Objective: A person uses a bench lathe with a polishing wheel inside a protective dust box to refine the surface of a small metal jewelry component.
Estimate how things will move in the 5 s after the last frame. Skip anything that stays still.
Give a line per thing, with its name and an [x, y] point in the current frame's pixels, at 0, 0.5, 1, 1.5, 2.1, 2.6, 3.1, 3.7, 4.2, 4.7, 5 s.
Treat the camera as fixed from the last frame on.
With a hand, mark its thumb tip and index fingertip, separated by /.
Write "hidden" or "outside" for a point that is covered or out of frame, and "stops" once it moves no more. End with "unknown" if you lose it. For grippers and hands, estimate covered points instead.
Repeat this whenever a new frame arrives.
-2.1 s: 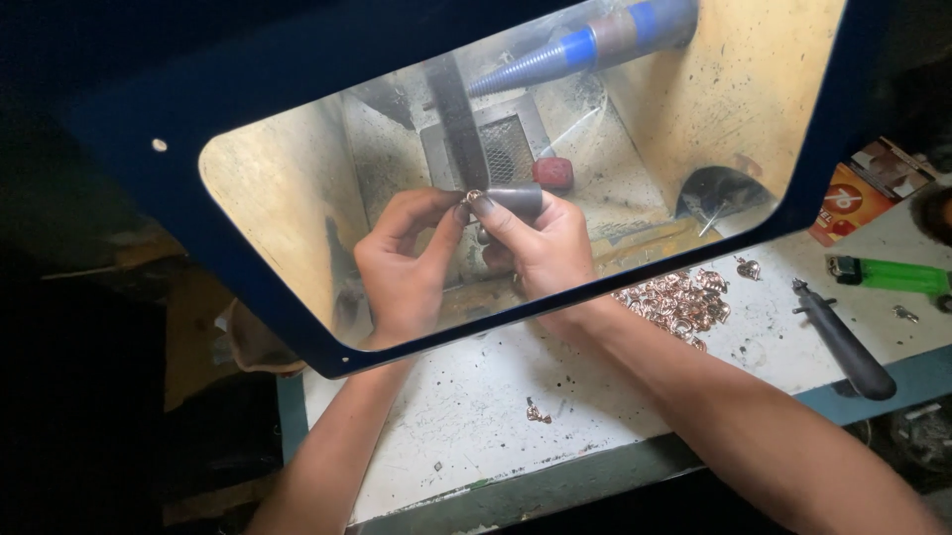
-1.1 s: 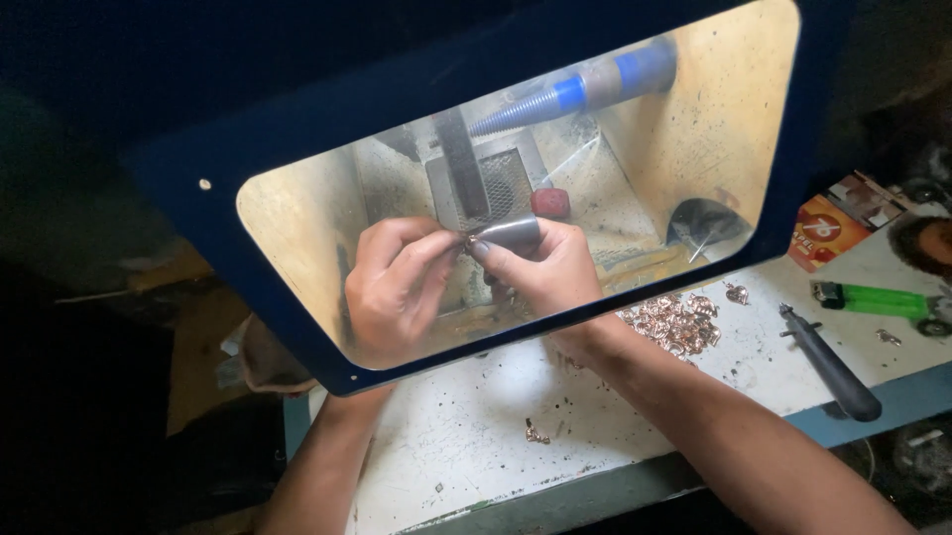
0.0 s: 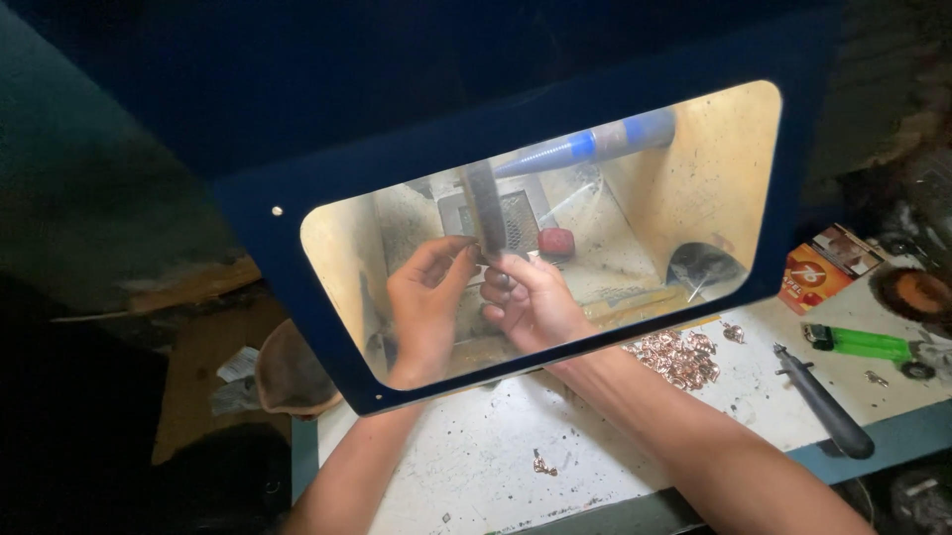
left hand: [475, 245]/[473, 235] [475, 250]/[472, 238] [468, 252]/[468, 241] [472, 255]/[473, 246] [466, 269]/[460, 266] [474, 269]/[475, 266] [471, 274]/[464, 257] [477, 272]/[442, 234] [482, 263]/[461, 236] [484, 256]/[465, 237] [484, 255]/[467, 243]
right hand: [486, 252]/[502, 264] [488, 250]/[505, 266] [480, 252]/[500, 271] [485, 255]/[495, 273] [471, 271]/[481, 288] [483, 255]/[486, 273] [466, 272]/[476, 285] [484, 278]/[516, 227] [489, 270]/[516, 217] [490, 260]/[520, 211] [490, 261]/[520, 213]

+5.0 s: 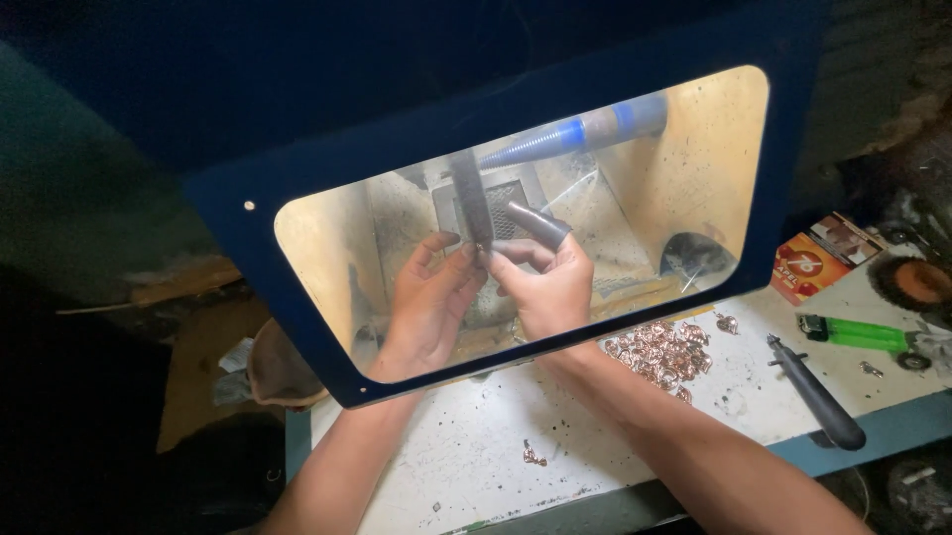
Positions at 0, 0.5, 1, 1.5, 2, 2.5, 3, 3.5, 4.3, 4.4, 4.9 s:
small rose-gold metal jewelry piece: [482, 250] [488, 249] [476, 249] [471, 255] [473, 257] [469, 261] [471, 266] [481, 269] [479, 263] [473, 259] [473, 244]
left hand: [474, 250]/[458, 237] [483, 246]/[463, 243] [467, 246]/[444, 248] [468, 263]/[435, 242] [465, 259]/[442, 241] [463, 257]/[455, 247] [458, 265]/[467, 257] [467, 274]/[475, 262] [477, 264]/[471, 248] [469, 256]/[463, 242] [466, 234]/[461, 227]
right hand: [478, 255]/[510, 206] [490, 252]/[523, 204] [467, 250]/[504, 208] [474, 268]/[505, 209] [480, 265]/[509, 211] [475, 267]/[501, 215] [466, 274]/[492, 228] [486, 278]/[497, 222] [486, 270]/[515, 209] [473, 268]/[503, 209] [479, 247]/[497, 221]

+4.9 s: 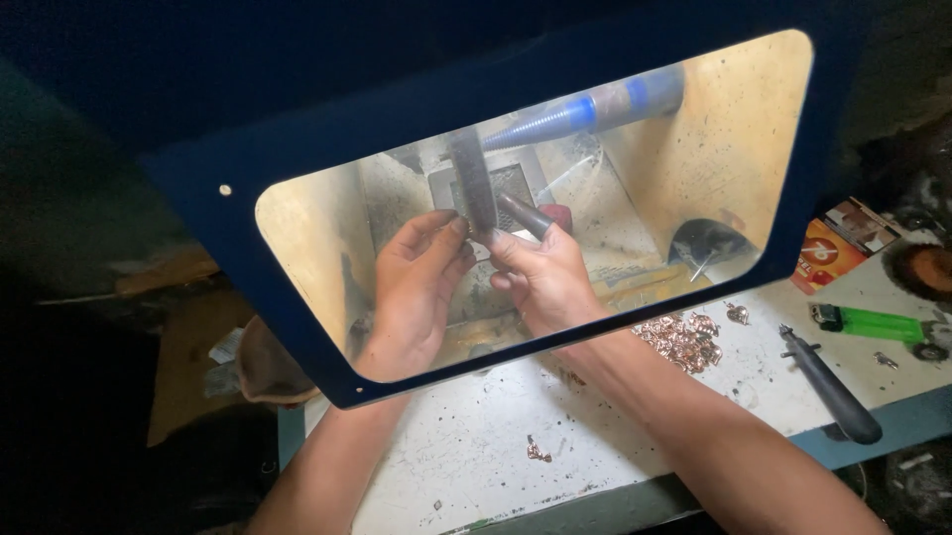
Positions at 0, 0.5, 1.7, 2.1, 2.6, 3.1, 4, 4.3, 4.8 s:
small rose-gold metal jewelry piece: [473, 230] [475, 232] [479, 247] [478, 249] [476, 252] [472, 243] [476, 245] [476, 242] [465, 252]
left hand: [465, 220]/[460, 212] [463, 217]/[457, 210] [473, 262]/[460, 230] [469, 261]/[472, 242] [459, 247]/[466, 243] [462, 240]/[461, 226] [469, 222]/[473, 215] [468, 224]/[471, 215] [457, 245]/[460, 241]
right hand: [479, 233]/[497, 205] [476, 230]/[491, 205] [488, 258]/[520, 193] [484, 259]/[510, 194] [476, 260]/[466, 253] [476, 248]/[475, 251] [483, 236]/[492, 241] [482, 235]/[489, 241] [460, 256]/[476, 284]

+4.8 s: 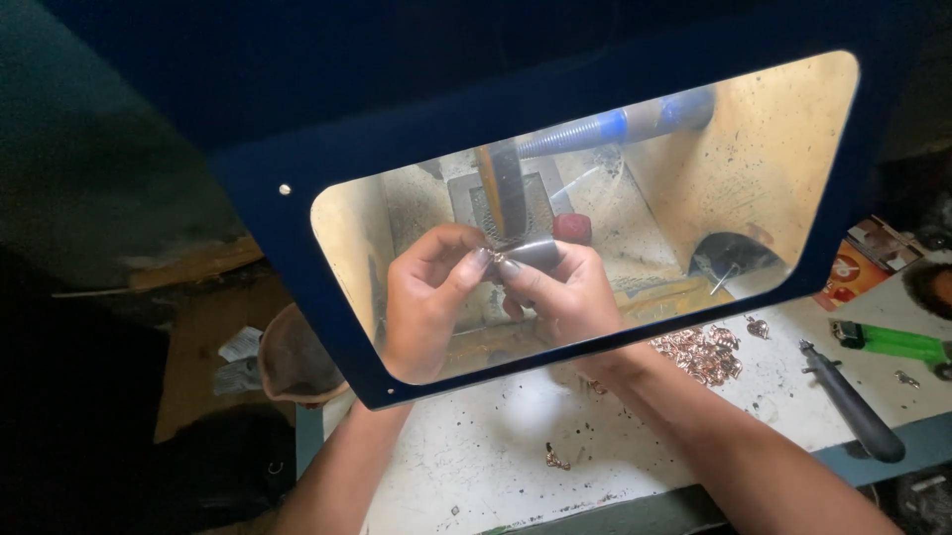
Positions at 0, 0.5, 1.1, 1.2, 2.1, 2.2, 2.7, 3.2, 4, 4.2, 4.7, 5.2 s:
small rose-gold metal jewelry piece: [494, 257] [498, 273] [498, 270] [498, 266] [505, 252] [501, 250] [504, 251] [500, 249] [500, 269] [501, 272] [499, 279] [499, 271]
left hand: [486, 250]/[488, 247] [484, 266]/[488, 261] [488, 261]/[489, 262] [485, 255]/[488, 253] [505, 254]/[493, 237] [503, 249]/[489, 236] [508, 257]/[492, 238] [501, 250]/[485, 236] [497, 273]/[484, 267] [501, 281]/[478, 264] [494, 280]/[498, 268] [492, 264]/[492, 260]
right hand: [489, 262]/[503, 289] [500, 272]/[501, 301] [497, 273]/[491, 284] [495, 272]/[492, 283] [493, 247]/[497, 257] [489, 242]/[500, 256] [495, 245]/[509, 263] [486, 241]/[505, 257] [501, 266]/[512, 287] [500, 274]/[505, 290] [496, 281]/[495, 286] [497, 281]/[522, 294]

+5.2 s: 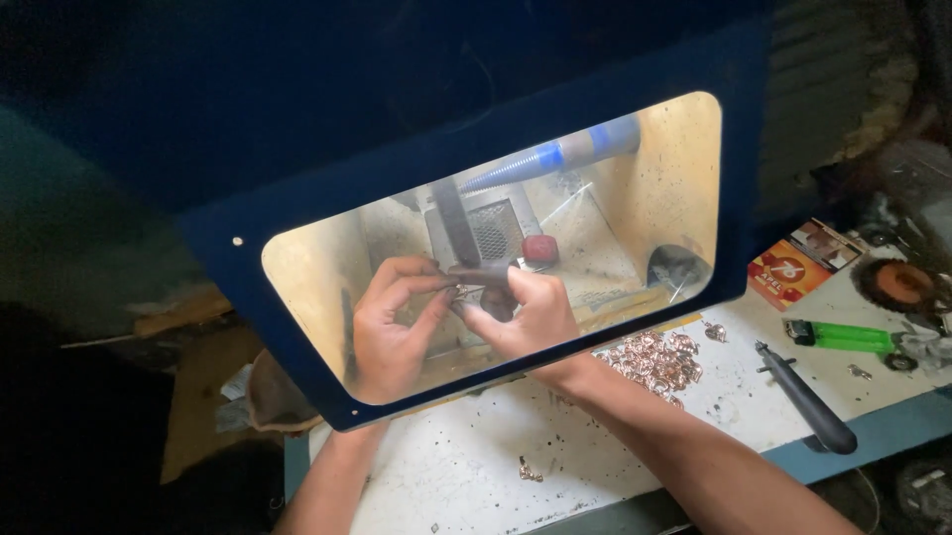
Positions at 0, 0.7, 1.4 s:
small rose-gold metal jewelry piece: [457, 294] [459, 280] [459, 271]
left hand: [450, 288]/[450, 284] [452, 283]/[449, 271] [455, 279]/[449, 261]
right hand: [454, 303]/[478, 314] [458, 285]/[461, 303] [452, 265]/[455, 274]

